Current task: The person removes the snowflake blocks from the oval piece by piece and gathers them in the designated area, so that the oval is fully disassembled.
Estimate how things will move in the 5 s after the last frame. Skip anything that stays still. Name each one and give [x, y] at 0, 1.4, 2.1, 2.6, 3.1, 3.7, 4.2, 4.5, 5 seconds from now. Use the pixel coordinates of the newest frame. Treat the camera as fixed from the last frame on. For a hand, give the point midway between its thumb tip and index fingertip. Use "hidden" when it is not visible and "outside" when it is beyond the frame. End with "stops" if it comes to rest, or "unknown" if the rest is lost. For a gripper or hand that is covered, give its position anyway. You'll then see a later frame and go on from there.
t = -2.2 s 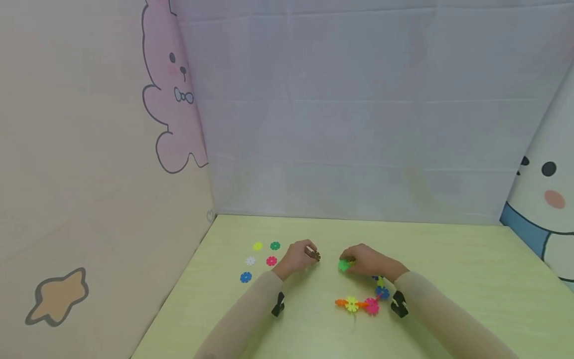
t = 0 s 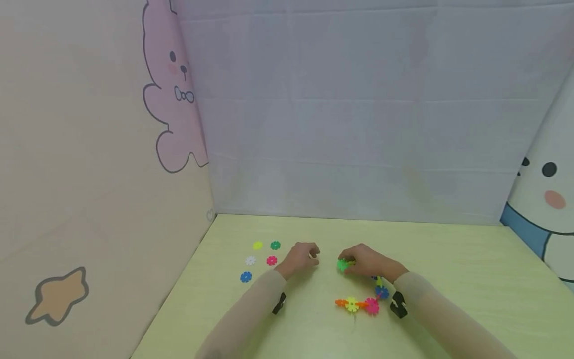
light green snowflake block: [343, 265] [337, 266] [336, 266] [337, 267] [335, 267] [334, 267] [335, 266] [332, 267] [322, 267]
left hand: [317, 259] [331, 270] [330, 270] [334, 270] [333, 269] [332, 270] [333, 265] [331, 266] [322, 264]

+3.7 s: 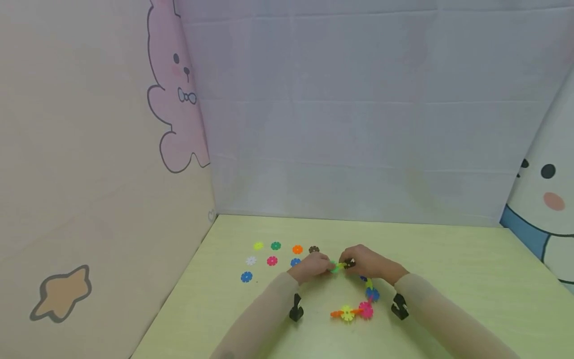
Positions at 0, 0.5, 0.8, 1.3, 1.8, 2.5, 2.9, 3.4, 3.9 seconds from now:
light green snowflake block: [335, 267] [335, 267] [332, 267] [323, 267] [313, 258] [316, 261] [317, 262] [318, 262] hidden
left hand: [333, 270] [334, 266] [331, 266] [322, 264] [312, 258] [315, 262] [313, 261] [314, 259] [327, 267]

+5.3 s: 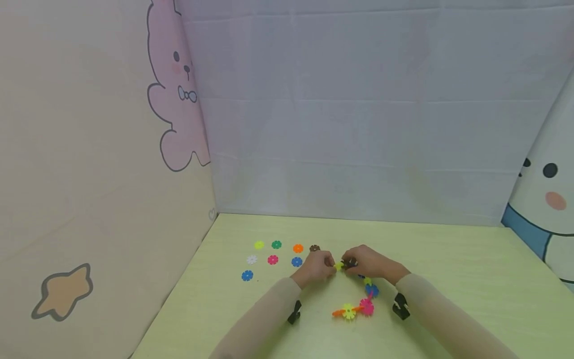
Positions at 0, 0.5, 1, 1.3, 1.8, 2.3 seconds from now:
yellow snowflake block: [339, 265] [338, 264] [338, 262] [337, 261] [331, 262] [319, 256]
left hand: [333, 270] [334, 268] [336, 265] [335, 264] [331, 265] [320, 256]

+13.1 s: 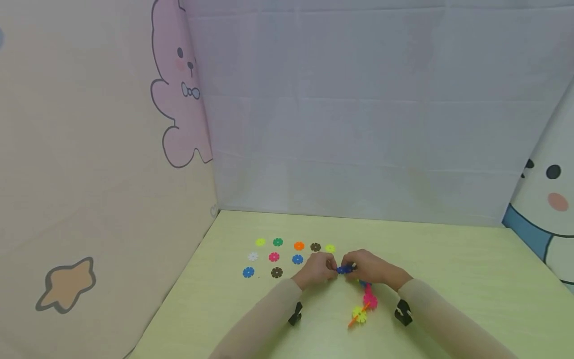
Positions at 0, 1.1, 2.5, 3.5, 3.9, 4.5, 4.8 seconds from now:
dark blue snowflake block: [343, 269] [338, 267] [328, 265] [298, 268] [297, 277] stops
left hand: [335, 274] [337, 272] [327, 268] [299, 270] [297, 279] [296, 278] [297, 273]

